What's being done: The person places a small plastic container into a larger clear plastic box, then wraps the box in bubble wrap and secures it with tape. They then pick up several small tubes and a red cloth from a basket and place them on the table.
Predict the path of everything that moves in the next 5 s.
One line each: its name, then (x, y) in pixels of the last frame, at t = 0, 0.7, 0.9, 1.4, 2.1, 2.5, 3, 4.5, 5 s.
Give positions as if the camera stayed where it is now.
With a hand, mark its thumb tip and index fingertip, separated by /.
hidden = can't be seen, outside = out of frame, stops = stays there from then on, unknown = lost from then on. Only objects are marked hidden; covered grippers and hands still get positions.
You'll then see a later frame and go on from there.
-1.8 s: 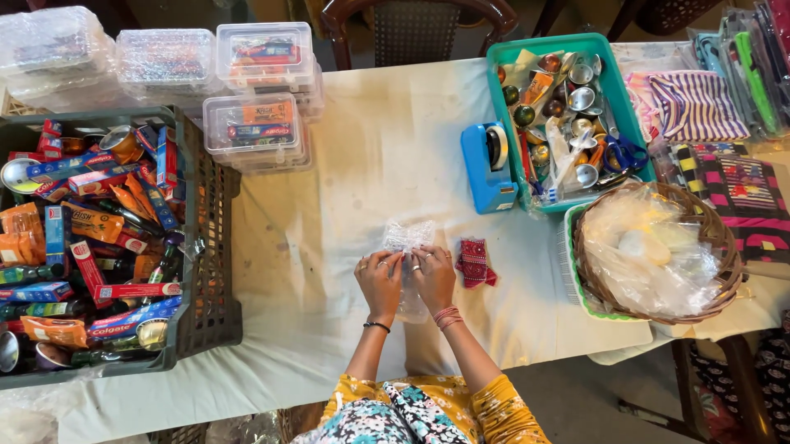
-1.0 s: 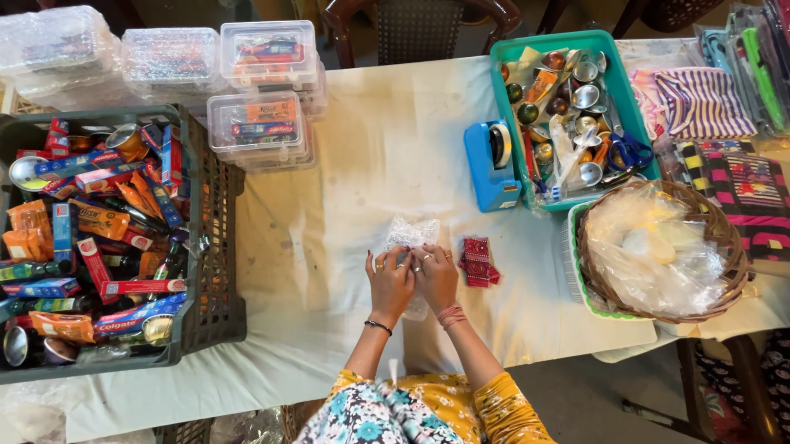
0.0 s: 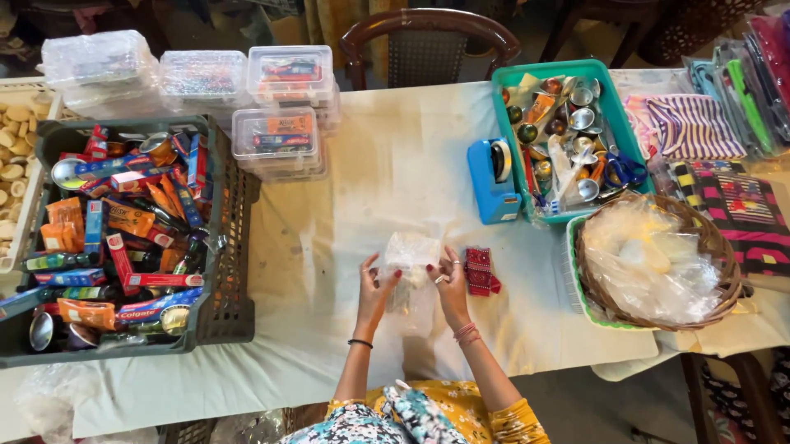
bubble-wrapped clear plastic box: (411, 271) (406, 288) (408, 290) (409, 294) (408, 296) (406, 298) (407, 296) (402, 284) (416, 285)
left hand: (395, 270)/(380, 259) (398, 271)/(396, 263) (403, 273)/(401, 265) (398, 273)/(394, 269) (393, 268)/(401, 267) (403, 278)/(404, 266) (393, 276)/(395, 269) (396, 289)/(401, 278) (398, 292)/(405, 281)
right hand: (434, 266)/(446, 248) (421, 273)/(423, 275) (417, 273)/(423, 257) (419, 277)/(414, 276) (416, 272)/(414, 265) (417, 271)/(414, 267) (410, 293)/(405, 276) (414, 286)/(420, 266) (435, 277)/(432, 266)

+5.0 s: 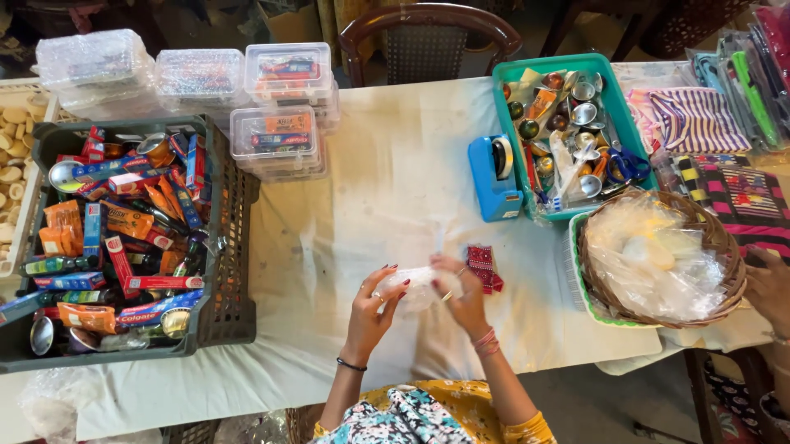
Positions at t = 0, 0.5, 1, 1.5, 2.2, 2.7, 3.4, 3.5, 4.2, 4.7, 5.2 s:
bubble-wrapped clear plastic box: (417, 286) (413, 292) (398, 271) (401, 274) (405, 273) (411, 276) (414, 278) (421, 280) (408, 285) (401, 286) (401, 283)
left hand: (399, 294)/(406, 283) (406, 300)/(411, 292) (390, 282)/(392, 269) (394, 287)/(396, 275) (400, 288)/(401, 276) (405, 291)/(406, 279) (416, 300)/(399, 270) (422, 309)/(404, 275) (403, 305)/(406, 294) (381, 298)/(387, 286) (373, 296)/(370, 280)
right hand: (436, 277)/(434, 267) (514, 187)/(516, 188) (518, 194)/(516, 198) (505, 216)/(506, 217) (412, 277)/(410, 272) (413, 279)/(427, 260) (427, 284)/(440, 257) (441, 277)/(452, 257) (454, 284)/(448, 275) (439, 294)/(429, 285) (447, 294)/(433, 283)

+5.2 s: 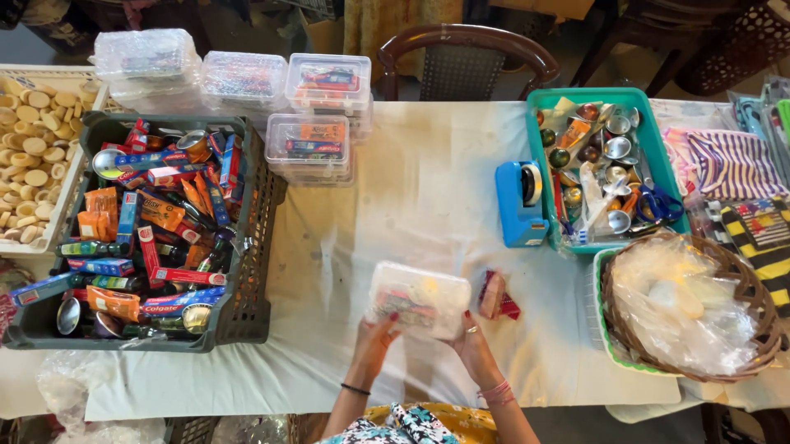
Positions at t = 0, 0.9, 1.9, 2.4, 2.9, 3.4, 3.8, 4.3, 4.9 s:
bubble-wrapped clear plastic box: (418, 301) (225, 74) (242, 73) stops
small dark green bottle: hidden hidden hidden hidden hidden hidden hidden (209, 207) (399, 319)
left hand: (390, 312)/(387, 295) (197, 85)/(197, 92) (437, 290)/(439, 279) (412, 237)/(412, 216) (232, 252)/(214, 243) (234, 250)/(221, 241) (229, 237)/(200, 228) (220, 212)/(207, 204) (411, 305)/(396, 293)
right hand: (463, 317)/(450, 303) (460, 327)/(454, 330) (359, 372)/(335, 330) (350, 400)/(336, 378) (454, 327)/(445, 326) (456, 330)/(444, 325) (455, 330)/(444, 327) (454, 334)/(442, 329) (424, 311)/(398, 300)

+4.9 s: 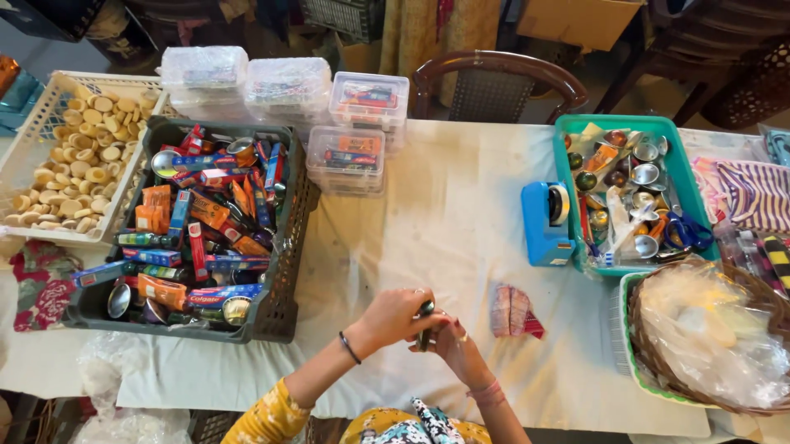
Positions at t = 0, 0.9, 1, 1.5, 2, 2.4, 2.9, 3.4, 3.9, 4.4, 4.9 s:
small dark green bottle: (425, 326) (457, 305) (458, 308) (458, 305) (458, 306) (460, 309) (459, 310) (461, 313) (462, 310) (462, 312) (452, 291)
small red and blue toothpaste box: (222, 175) (222, 175) (217, 177) (188, 194) (251, 191) (250, 195) (323, 269) (411, 286) (410, 291) (382, 290) (382, 290)
small orange tube: hidden hidden hidden hidden hidden (221, 204) (338, 270) (420, 288) (435, 284) (413, 269) (411, 268)
left hand: (439, 312)/(424, 300) (250, 205)/(237, 178) (255, 211)/(229, 180) (208, 196)/(205, 197) (259, 206)/(243, 184) (257, 204)/(245, 198) (341, 267)/(333, 261) (418, 290)/(406, 282) (433, 329)/(436, 300) (425, 317)/(417, 287) (446, 309)/(450, 316)
right hand: (450, 319)/(423, 308) (464, 307)/(464, 302) (464, 308)/(464, 303) (465, 306)/(465, 302) (464, 308)/(465, 304) (464, 308)/(466, 305) (463, 309)/(465, 306) (467, 311)/(469, 308) (467, 311)/(469, 307) (469, 312)/(468, 307) (517, 300)/(536, 298)

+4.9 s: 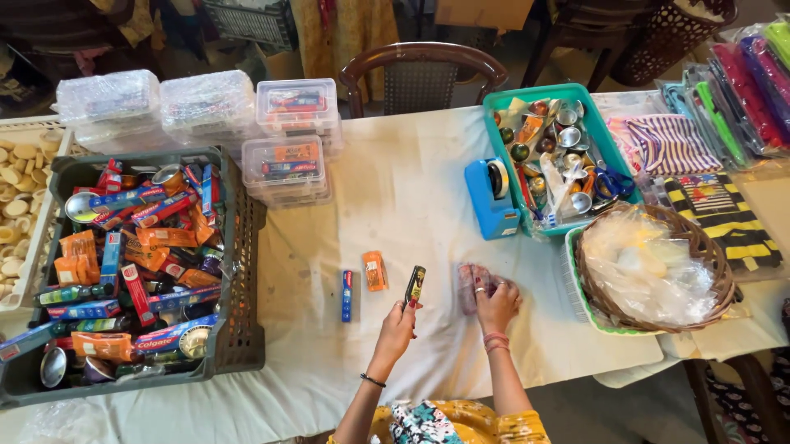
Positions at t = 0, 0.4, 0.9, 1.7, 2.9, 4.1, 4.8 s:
small dark green bottle: (415, 286) (405, 253) (371, 267) (421, 305) (409, 267) (417, 294) (394, 280)
red patterned cloth: (478, 287) (447, 290) (445, 294) (421, 273) (417, 247) (421, 293) (408, 286)
left hand: (412, 305)/(417, 312) (404, 270)/(415, 279) (374, 279)/(387, 280) (426, 310)/(419, 305) (420, 274)/(411, 285) (407, 263)/(399, 273) (378, 258)/(376, 267)
right hand: (478, 284)/(495, 278) (456, 288)/(457, 282) (456, 291)/(467, 289) (437, 290)/(440, 270) (435, 243)/(424, 237) (420, 268)/(408, 276) (422, 273)/(411, 268)

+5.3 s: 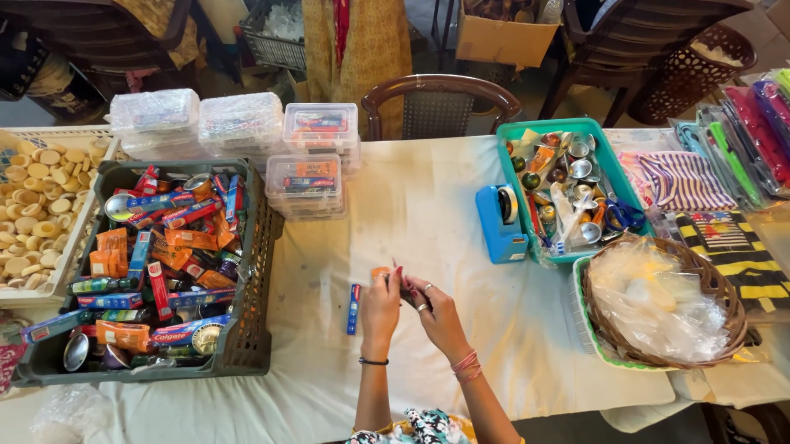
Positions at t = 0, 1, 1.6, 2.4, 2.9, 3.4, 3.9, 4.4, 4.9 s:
small dark green bottle: (409, 292) (418, 285) (413, 265) (442, 313) (446, 300) (438, 309) (452, 264) (406, 272) (423, 278)
red patterned cloth: (413, 294) (421, 311) (453, 278) (462, 296) (457, 285) (449, 285) (433, 280) (428, 298) (435, 301)
left hand: (393, 268)/(393, 277) (400, 265)/(402, 272) (421, 275)/(416, 274) (452, 317)/(446, 336) (447, 323)/(438, 331) (452, 316)/(445, 329) (443, 294)/(411, 284) (416, 272)/(419, 259) (433, 285)/(436, 278)
right hand: (417, 291)/(411, 278) (437, 286)/(424, 282) (471, 280)/(469, 267) (481, 281)/(467, 277) (477, 276)/(459, 271) (469, 273)/(450, 267) (453, 279)/(437, 269) (439, 292)/(421, 286) (441, 292)/(427, 298)

